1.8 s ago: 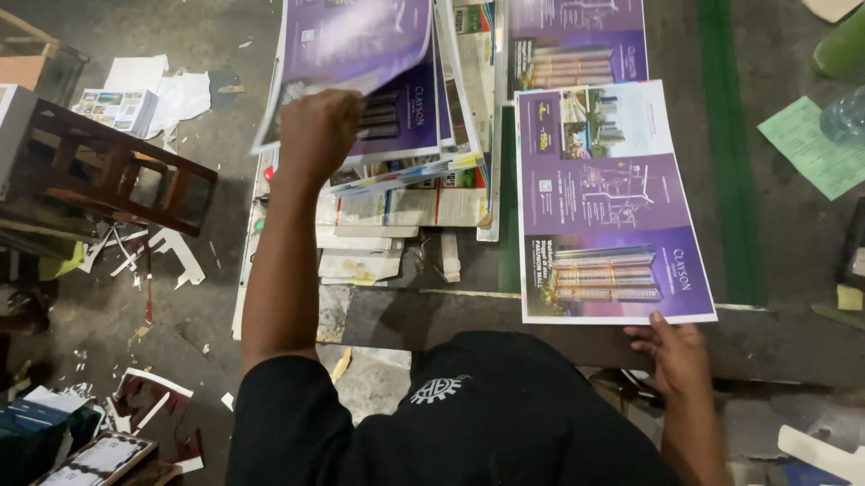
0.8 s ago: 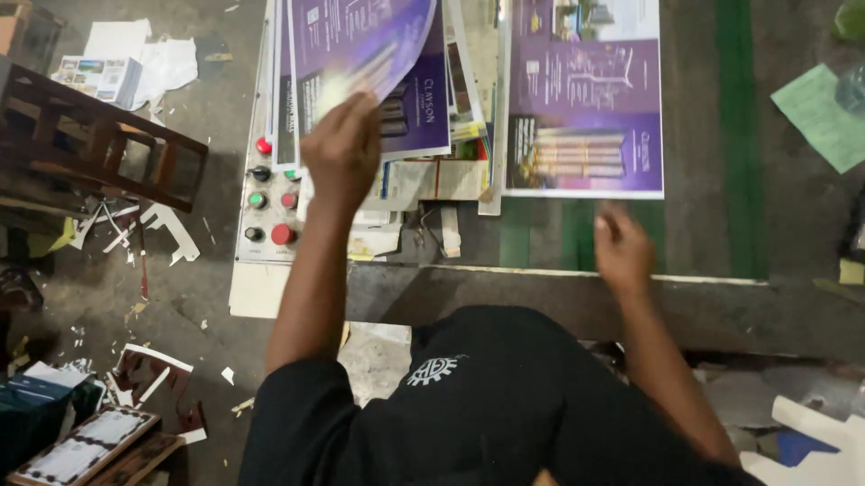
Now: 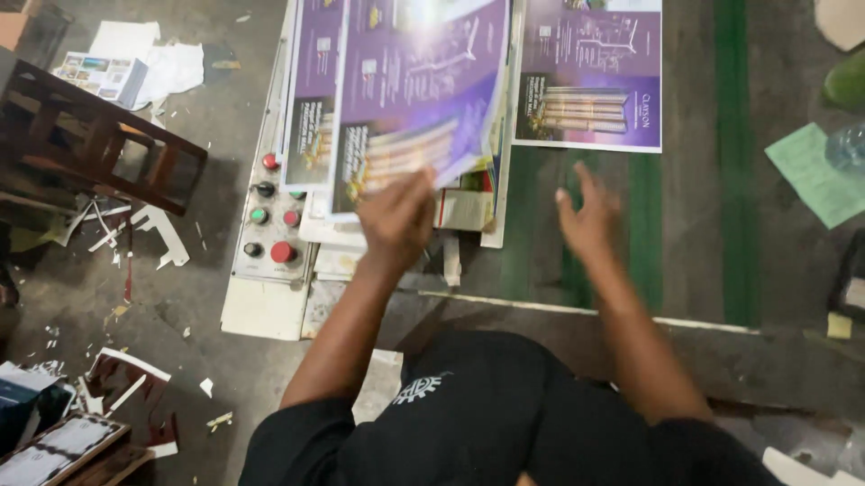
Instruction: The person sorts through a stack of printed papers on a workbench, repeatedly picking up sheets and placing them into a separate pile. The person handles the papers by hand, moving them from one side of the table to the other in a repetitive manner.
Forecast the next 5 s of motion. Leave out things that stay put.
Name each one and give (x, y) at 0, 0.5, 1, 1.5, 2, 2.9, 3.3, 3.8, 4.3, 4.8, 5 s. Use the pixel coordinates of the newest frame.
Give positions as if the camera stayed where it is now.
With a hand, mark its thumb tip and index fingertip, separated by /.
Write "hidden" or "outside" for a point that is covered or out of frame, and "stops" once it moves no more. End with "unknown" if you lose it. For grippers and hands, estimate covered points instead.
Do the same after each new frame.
purple brochure sheet: (419, 74) (525, 133) (614, 182) (601, 113) (599, 55) (599, 55) hidden hidden hidden hidden hidden
purple brochure sheet: (314, 81) (314, 81) (422, 83) (413, 83) (467, 111) (600, 202) (616, 131) (611, 69) (611, 69) (611, 69) hidden
purple brochure sheet: hidden hidden hidden hidden (328, 50) (375, 58) (370, 62) (365, 40) (499, 131) (622, 198) (616, 210)
purple brochure sheet: hidden hidden hidden hidden hidden hidden hidden hidden (333, 58) (388, 61) (389, 90)
left hand: (429, 188)/(429, 174) (487, 213)/(500, 193) (433, 192)/(417, 164) (415, 165)/(413, 158) (544, 260)/(543, 227) (395, 157)/(380, 153) (371, 104)/(367, 110) (365, 92)/(363, 92) (522, 252)/(528, 230) (396, 162)/(388, 146) (398, 154)/(393, 155)
right hand: (560, 194)/(580, 165) (619, 243)/(614, 227) (653, 291)/(652, 282) (634, 209)/(625, 206) (561, 234)/(550, 232) (655, 320)/(650, 313) (646, 236)/(638, 235) (611, 267)/(609, 254) (585, 253)/(574, 238) (683, 325)/(679, 311) (667, 332)/(665, 319)

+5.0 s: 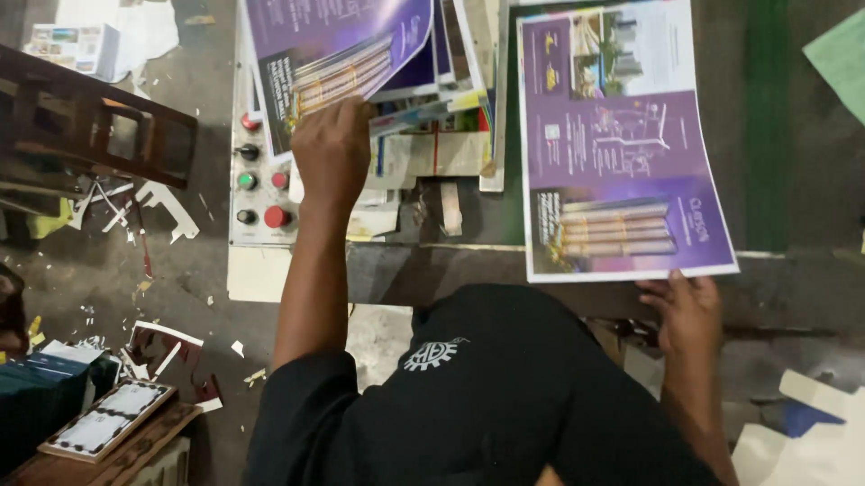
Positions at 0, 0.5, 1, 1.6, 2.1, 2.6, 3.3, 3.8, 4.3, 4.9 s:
purple brochure sheet: (619, 146) (602, 77) (589, 4) (589, 4) hidden hidden hidden hidden hidden hidden
purple brochure sheet: (338, 34) (349, 35) (412, 50) (598, 111) (571, 122) (612, 90) (612, 90) (612, 90) hidden hidden
purple brochure sheet: hidden hidden outside outside (332, 32) (329, 35) outside (420, 65) (554, 118) (586, 72)
purple brochure sheet: hidden hidden hidden hidden hidden hidden hidden outside outside (356, 30)
left hand: (366, 109)/(361, 110) (388, 116)/(380, 114) (491, 196)/(488, 177) (426, 116)/(387, 68) (374, 74)/(357, 69) (371, 52)/(354, 64) (376, 79)/(378, 86) (537, 207)/(539, 180) (458, 137)/(459, 128) (397, 76)/(396, 75)
right hand: (678, 271)/(676, 258) (641, 193)/(636, 188) (536, 202)/(529, 178) (671, 247)/(673, 241) (630, 255)/(631, 246) (652, 252)/(641, 249) (578, 386)/(575, 396) (561, 230)/(549, 211) (657, 250)/(659, 236) (668, 194)/(664, 189)

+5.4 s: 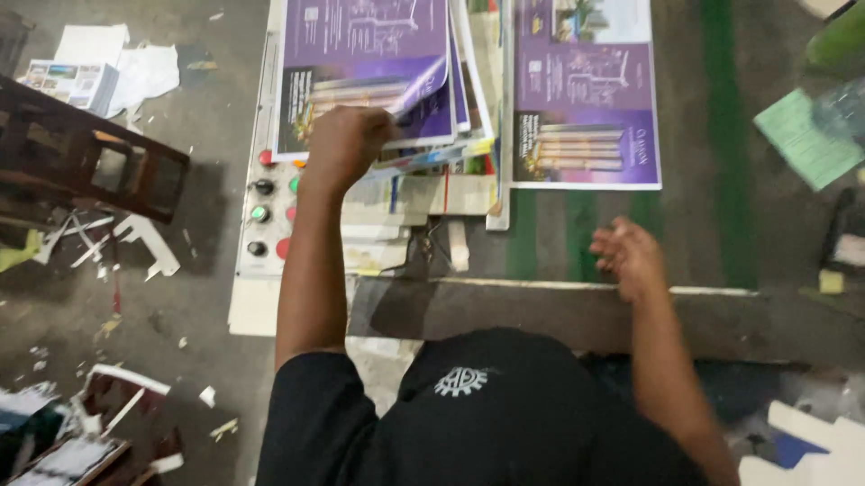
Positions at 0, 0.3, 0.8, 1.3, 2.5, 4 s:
purple brochure sheet: (365, 43) (408, 41) (555, 148) (606, 194) (595, 33) hidden
purple brochure sheet: hidden (291, 17) (291, 17) (366, 11) (435, 67) (592, 120)
purple brochure sheet: hidden hidden hidden hidden (300, 22) (386, 51)
left hand: (397, 142)/(392, 137) (472, 164)/(473, 150) (437, 171)/(439, 167) (413, 127)/(399, 121) (503, 203)/(503, 183) (394, 146)/(381, 143)
right hand: (625, 231)/(622, 222) (550, 229)/(542, 217) (636, 265)/(635, 254) (669, 305)/(668, 295) (553, 223)/(546, 205) (634, 216)/(630, 215)

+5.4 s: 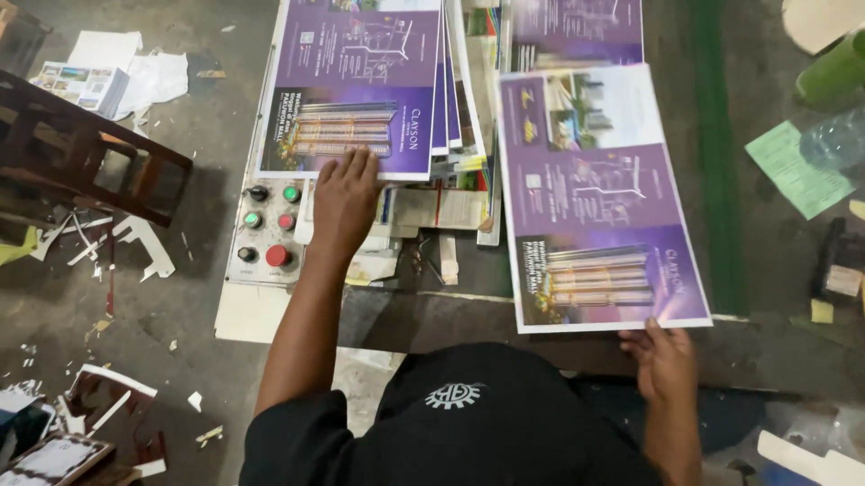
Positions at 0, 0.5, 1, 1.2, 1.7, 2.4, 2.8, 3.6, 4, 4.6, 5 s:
purple brochure sheet: (597, 200) (593, 177) (594, 121) (594, 121) (594, 121) hidden hidden hidden hidden hidden hidden
purple brochure sheet: (354, 65) (358, 98) (361, 57) (356, 63) (471, 132) (597, 214) (586, 175) outside stops
purple brochure sheet: hidden hidden (395, 111) (395, 111) (395, 111) (376, 96) (381, 102) (473, 125) (573, 176) (592, 206) (604, 164)
purple brochure sheet: hidden hidden hidden hidden hidden hidden hidden (321, 67) (364, 59) (362, 80) (381, 66)
left hand: (383, 181)/(372, 154) (394, 180)/(385, 170) (343, 134)/(344, 133) (372, 141)/(376, 129) (519, 263)/(521, 236) (389, 166)/(389, 161) (391, 173)/(394, 161) (529, 268)/(533, 235) (410, 187)/(392, 148) (387, 168)/(391, 161) (397, 171)/(399, 164)
right hand: (649, 322)/(647, 316) (621, 302)/(618, 295) (616, 270)/(611, 259) (595, 285)/(587, 273) (558, 245)/(550, 235) (656, 328)/(655, 317) (631, 272)/(628, 266) (547, 241)/(536, 230) (646, 293)/(644, 282) (636, 318)/(639, 303) (623, 261)/(622, 255)

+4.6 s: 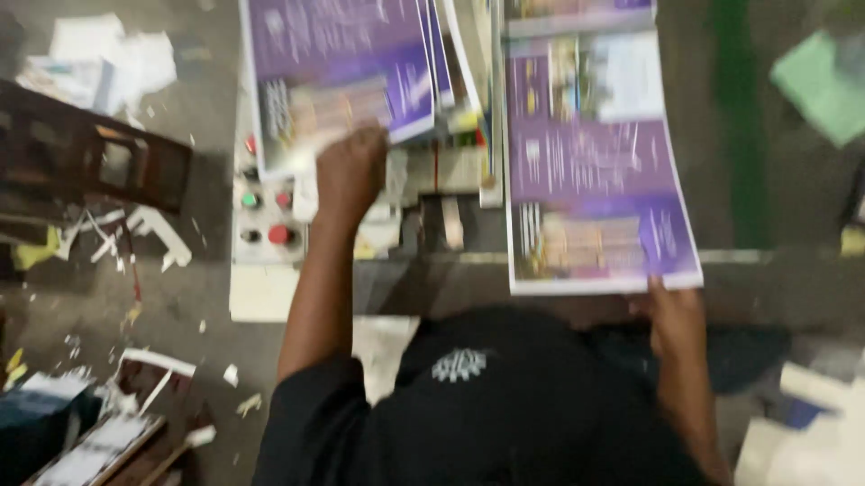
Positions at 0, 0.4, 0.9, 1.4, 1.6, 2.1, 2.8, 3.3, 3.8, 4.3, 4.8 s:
purple brochure sheet: (595, 165) (605, 118) outside outside outside outside hidden hidden hidden hidden hidden
purple brochure sheet: (341, 54) (357, 36) (453, 61) (579, 76) (620, 105) (659, 148) (608, 77) outside outside outside hidden
purple brochure sheet: hidden hidden (365, 12) (365, 12) (365, 12) (341, 21) (363, 41) outside (485, 76) (599, 148) (577, 87)
purple brochure sheet: hidden hidden hidden hidden hidden hidden hidden outside outside outside (323, 30)
left hand: (380, 146)/(383, 138) (391, 148)/(392, 140) (470, 172)/(474, 153) (498, 213)/(502, 185) (413, 166)/(412, 148) (377, 151)/(356, 127) (370, 108)/(363, 121) (426, 140)/(426, 117) (459, 162)/(466, 142) (386, 110)/(374, 107) (382, 116)/(370, 108)
right hand: (653, 277)/(656, 262) (638, 219)/(636, 212) (567, 223)/(558, 209) (572, 214)/(561, 211) (616, 228)/(607, 222) (658, 257)/(652, 251) (643, 181)/(638, 176) (572, 212)/(566, 198) (619, 197)/(616, 187) (688, 258)/(687, 248) (646, 211)/(648, 201)

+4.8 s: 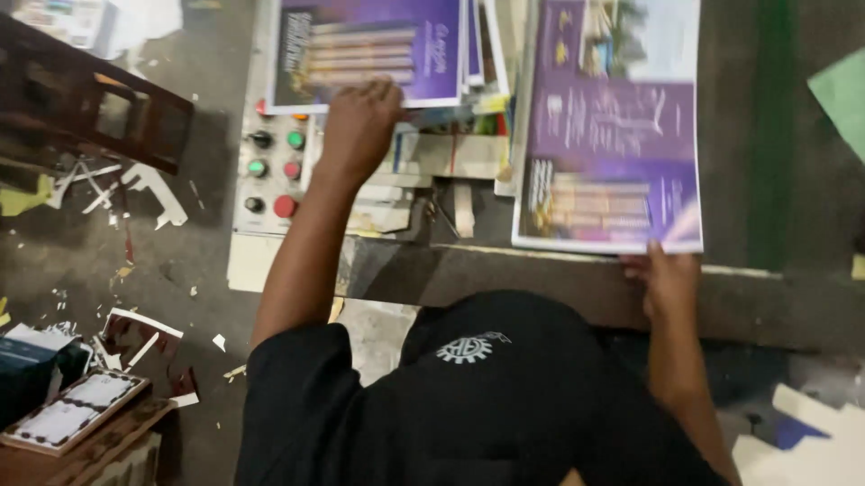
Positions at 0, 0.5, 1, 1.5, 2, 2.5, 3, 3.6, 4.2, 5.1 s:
purple brochure sheet: (611, 121) (631, 55) outside outside hidden hidden hidden hidden hidden hidden
purple brochure sheet: (368, 30) (378, 6) (449, 68) (599, 138) (610, 141) (624, 98) (616, 13) (616, 13) hidden hidden
purple brochure sheet: hidden hidden outside outside (374, 28) (401, 59) (473, 74) (602, 150) (614, 145) (633, 42)
purple brochure sheet: hidden hidden hidden hidden hidden hidden outside outside (399, 57) (498, 79)
left hand: (406, 116)/(395, 106) (381, 84)/(380, 85) (528, 222)/(537, 194) (414, 116)/(407, 85) (418, 85)/(411, 88) (431, 128)/(429, 118) (554, 230)/(549, 205) (428, 125)/(400, 85) (444, 112)/(440, 108) (569, 242)/(567, 214)
right hand: (651, 242)/(653, 232) (666, 189)/(649, 193) (572, 201)/(565, 189) (685, 261)/(683, 249) (663, 274)/(663, 262) (666, 194)/(660, 192) (572, 213)/(559, 207) (692, 260)/(689, 248) (667, 261)/(667, 252) (594, 212)/(587, 202)

